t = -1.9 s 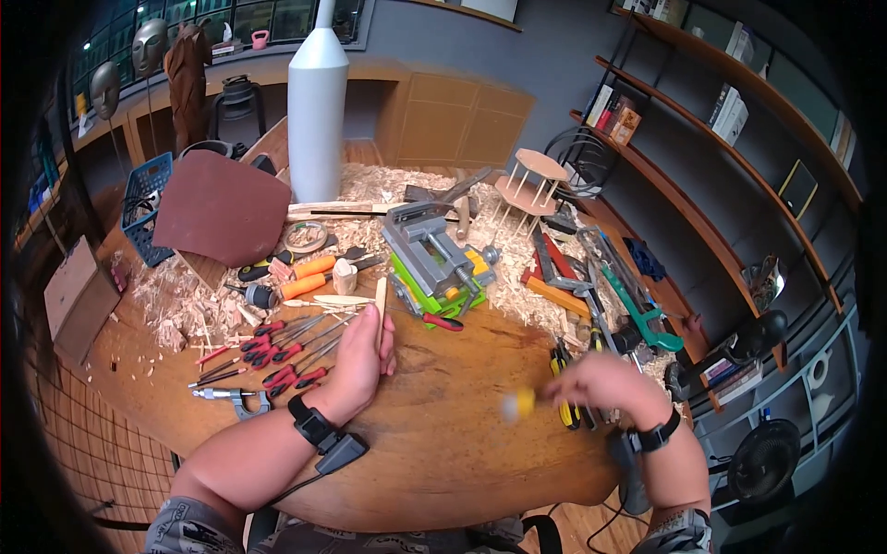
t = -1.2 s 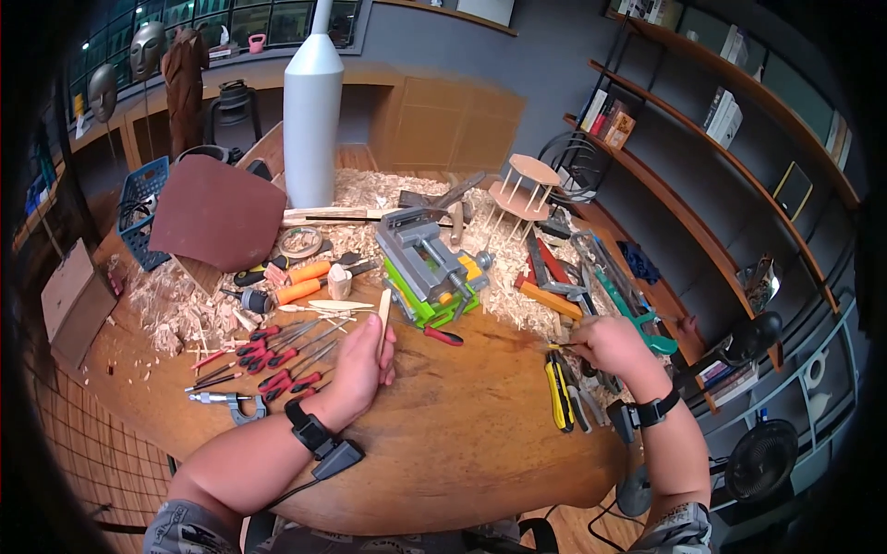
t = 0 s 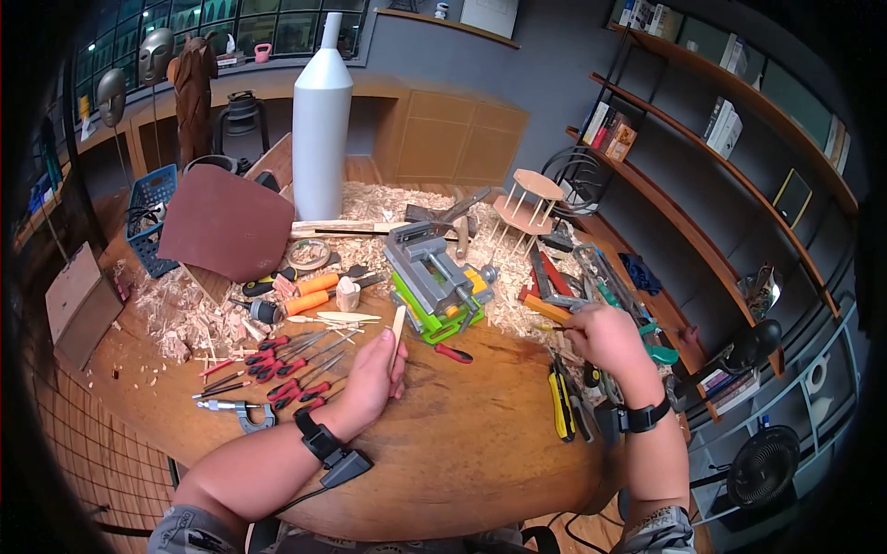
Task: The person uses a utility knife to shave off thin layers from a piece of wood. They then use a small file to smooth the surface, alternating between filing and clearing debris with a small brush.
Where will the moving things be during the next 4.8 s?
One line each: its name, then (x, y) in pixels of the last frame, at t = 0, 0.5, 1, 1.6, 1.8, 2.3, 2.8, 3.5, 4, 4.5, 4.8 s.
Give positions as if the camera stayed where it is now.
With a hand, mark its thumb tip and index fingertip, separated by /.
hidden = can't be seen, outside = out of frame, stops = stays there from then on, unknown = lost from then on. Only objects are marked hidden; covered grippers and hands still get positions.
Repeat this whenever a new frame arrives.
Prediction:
small flat piece of wood: (396, 339) (398, 341) (398, 340) (397, 342) (398, 341) (402, 345) (432, 366) (458, 395) (453, 390) (471, 373) (471, 373)
small yellow brush: (566, 347) (569, 350) (584, 321) (564, 347) (581, 346) (542, 382) (547, 368) stops
small file with red and black handle: (442, 349) (442, 349) (442, 349) (442, 349) (442, 349) (442, 349) (486, 380) (494, 376) stops
left hand: (386, 330)/(404, 353) (389, 331)/(407, 354) (388, 330)/(407, 354) (389, 331)/(406, 355) (389, 331)/(407, 355) (393, 335)/(411, 358) (425, 364)/(436, 386) (457, 409)/(439, 403) (456, 406)/(442, 400) (421, 380)/(426, 361) (425, 375)/(426, 335)
right hand: (569, 339)/(569, 334) (580, 349)/(576, 347) (578, 367)/(578, 348) (575, 352)/(570, 341) (585, 358)/(581, 346) (541, 421)/(549, 404) (476, 396)/(479, 374) (491, 402)/(473, 404) (480, 400)/(478, 389) (506, 378)/(506, 376) (506, 377)/(507, 374)

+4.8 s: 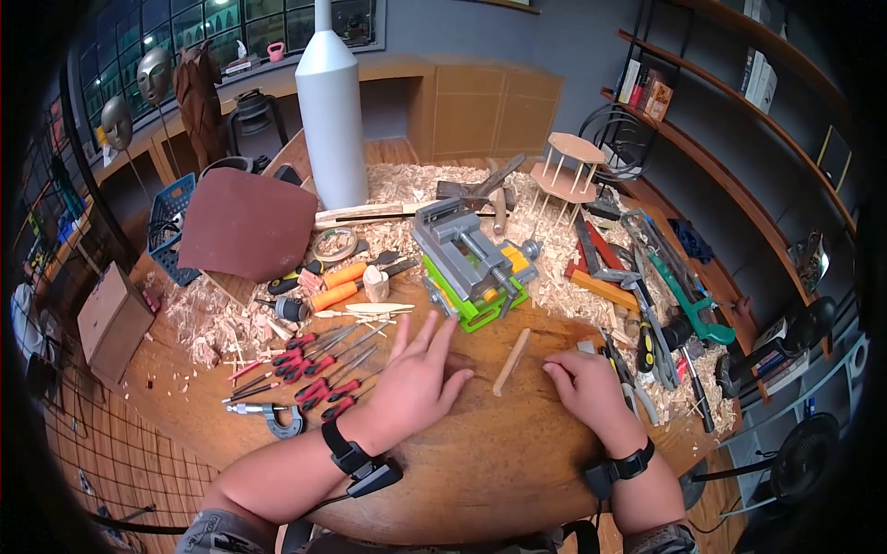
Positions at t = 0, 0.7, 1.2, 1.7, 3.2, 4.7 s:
small flat piece of wood: (511, 363) (493, 371) (495, 373) (443, 324) (488, 372) (475, 356)
left hand: (459, 370)/(458, 326) (488, 391)/(489, 407) (491, 394)/(487, 408) (428, 319)/(450, 360) (485, 400)/(475, 395) (471, 368)/(466, 404)
right hand: (550, 369)/(552, 364) (526, 398)/(538, 382) (520, 394)/(533, 388) (533, 385)/(535, 373) (524, 397)/(511, 392) (535, 395)/(533, 379)

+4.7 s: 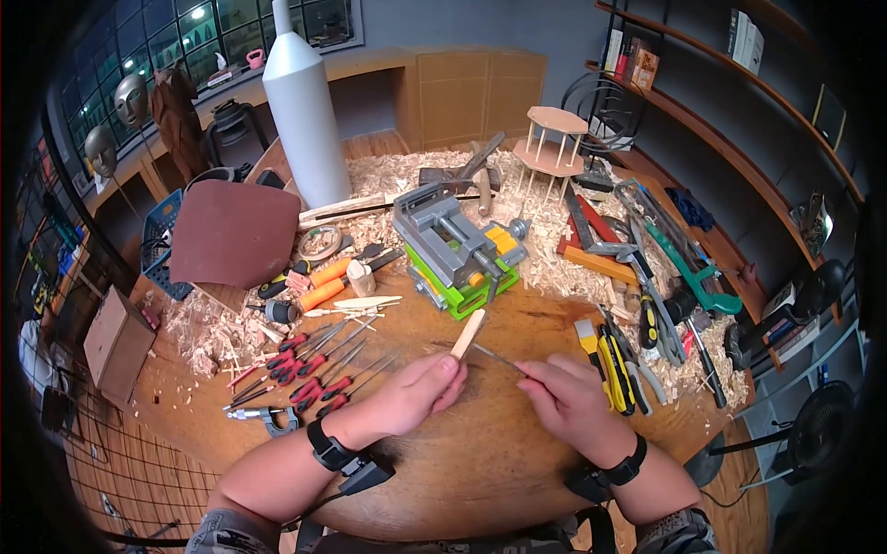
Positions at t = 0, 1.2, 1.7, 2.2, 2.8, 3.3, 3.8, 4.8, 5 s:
small flat piece of wood: (462, 345) (443, 338) (447, 348) (458, 350) (480, 366) (413, 302) (442, 353) (462, 341) (460, 341)
small file with red and black handle: (518, 367) (515, 378) (523, 374) (529, 369) (509, 375) (499, 378) (547, 350) (552, 358) (536, 360)
left hand: (454, 358)/(453, 395) (426, 345)/(438, 370) (424, 336)/(441, 385) (442, 353)/(452, 394) (475, 386)/(463, 403) (412, 322)/(423, 351) (453, 368)/(436, 343) (447, 350)/(445, 343) (448, 358)/(443, 346)
right hand: (526, 382)/(522, 365) (523, 375)/(506, 388) (524, 388)/(515, 372) (527, 382)/(524, 365) (516, 386)/(512, 374) (505, 390)/(494, 389) (539, 357)/(546, 345) (551, 368)/(545, 359) (543, 369)/(535, 349)

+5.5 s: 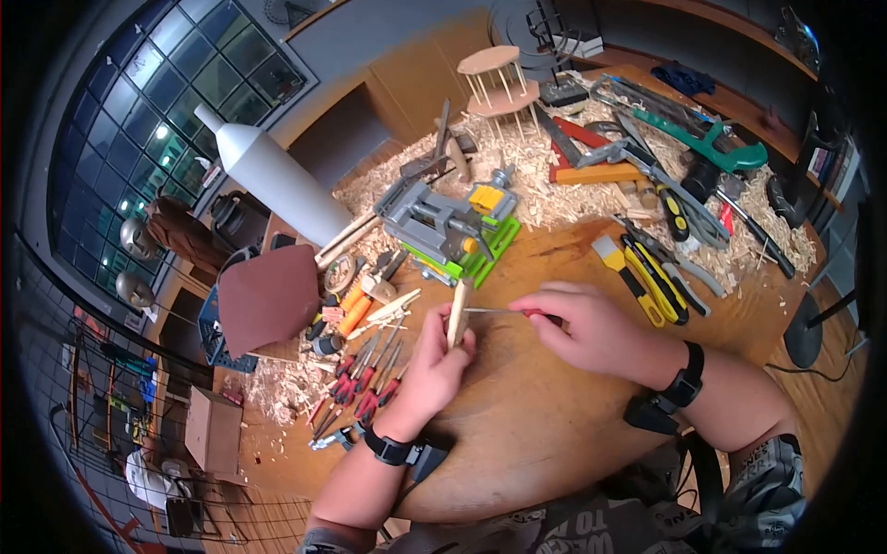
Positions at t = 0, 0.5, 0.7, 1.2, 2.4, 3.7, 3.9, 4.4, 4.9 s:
small flat piece of wood: (457, 313) (457, 321) (458, 321) (463, 319) (386, 296) (452, 318) stops
small file with red and black handle: (521, 310) (508, 336) (508, 332) (509, 331) (518, 324) (521, 305) (520, 312) (516, 315) (518, 322)
left hand: (468, 342)/(465, 316) (465, 333)/(458, 338) (468, 335)/(454, 333) (469, 337)/(456, 335) (389, 301)/(418, 315) (463, 330)/(462, 326) (454, 325)/(456, 324) (458, 327)/(456, 325) (464, 331)/(459, 323)
right hand: (536, 320)/(519, 306) (516, 345)/(507, 344) (518, 344)/(511, 337) (518, 346)/(513, 331) (525, 323)/(531, 346) (536, 318)/(529, 300) (535, 322)/(529, 304) (529, 328)/(525, 311) (530, 332)/(527, 319)

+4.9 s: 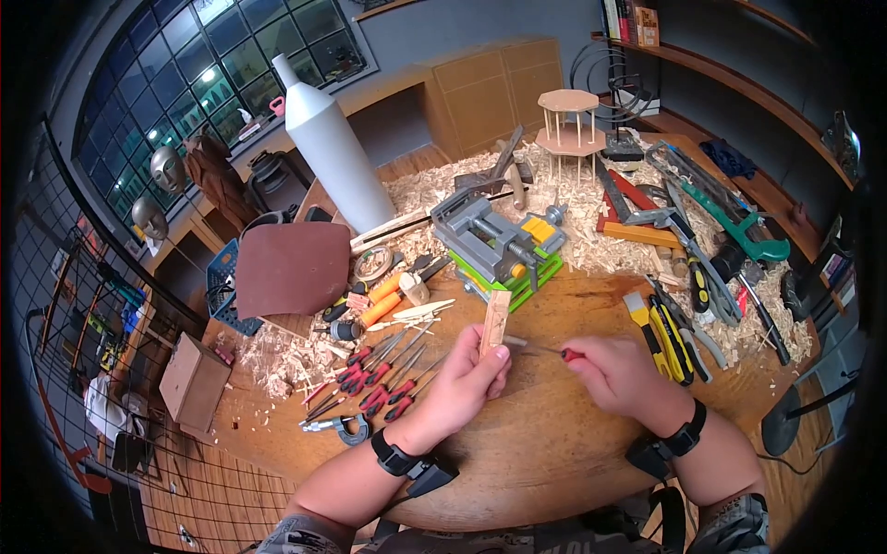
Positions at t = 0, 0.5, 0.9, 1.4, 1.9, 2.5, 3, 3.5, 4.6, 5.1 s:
left hand: (507, 350)/(502, 341) (505, 375)/(500, 332) (495, 371)/(502, 333) (473, 326)/(498, 324) (469, 329)/(511, 345) (483, 337)/(510, 354) (496, 350)/(496, 356) (495, 353)/(493, 360) (503, 349)/(501, 358) (476, 325)/(501, 353)
right hand: (569, 363)/(568, 351) (564, 366)/(564, 356) (565, 368)/(561, 356) (570, 359)/(571, 345) (567, 365)/(567, 350) (568, 366)/(566, 353) (562, 371)/(556, 359) (559, 369)/(556, 360) (556, 370)/(547, 381) (556, 367)/(552, 366)

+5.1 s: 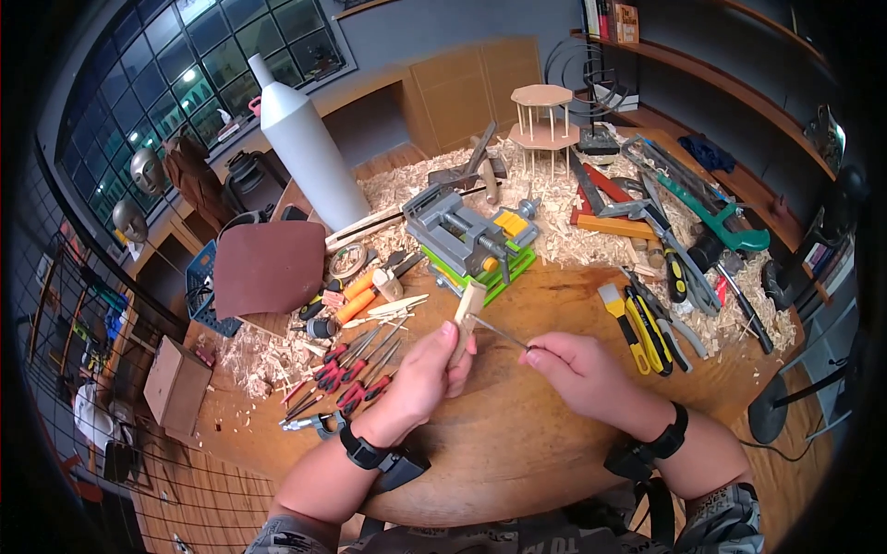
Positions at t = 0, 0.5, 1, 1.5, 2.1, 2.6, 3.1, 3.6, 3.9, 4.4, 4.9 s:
small flat piece of wood: (464, 323) (510, 353) (440, 304) (468, 324) (479, 334) (478, 339) (477, 345) (476, 344) (507, 365) (469, 320) (451, 330)
small file with red and black handle: (525, 349) (522, 360) (525, 352) (528, 353) (523, 359) (524, 365) (523, 368) (520, 367) (503, 361) (524, 349) (547, 330)
left hand: (446, 318)/(472, 346) (501, 362)/(496, 376) (429, 306)/(444, 336) (463, 333)/(472, 362) (479, 347)/(474, 361) (478, 357)/(470, 354) (478, 363)/(468, 358) (481, 366)/(468, 355) (502, 378)/(488, 372) (458, 329)/(463, 344) (462, 334)/(463, 336)
right hand: (527, 358)/(524, 358) (529, 374)/(542, 367) (528, 365)/(536, 362) (531, 367)/(541, 357) (524, 367)/(523, 370) (522, 371)/(524, 370) (526, 377)/(521, 394) (521, 379)/(525, 382) (525, 376)/(523, 376) (527, 357)/(522, 361) (545, 341)/(538, 338)

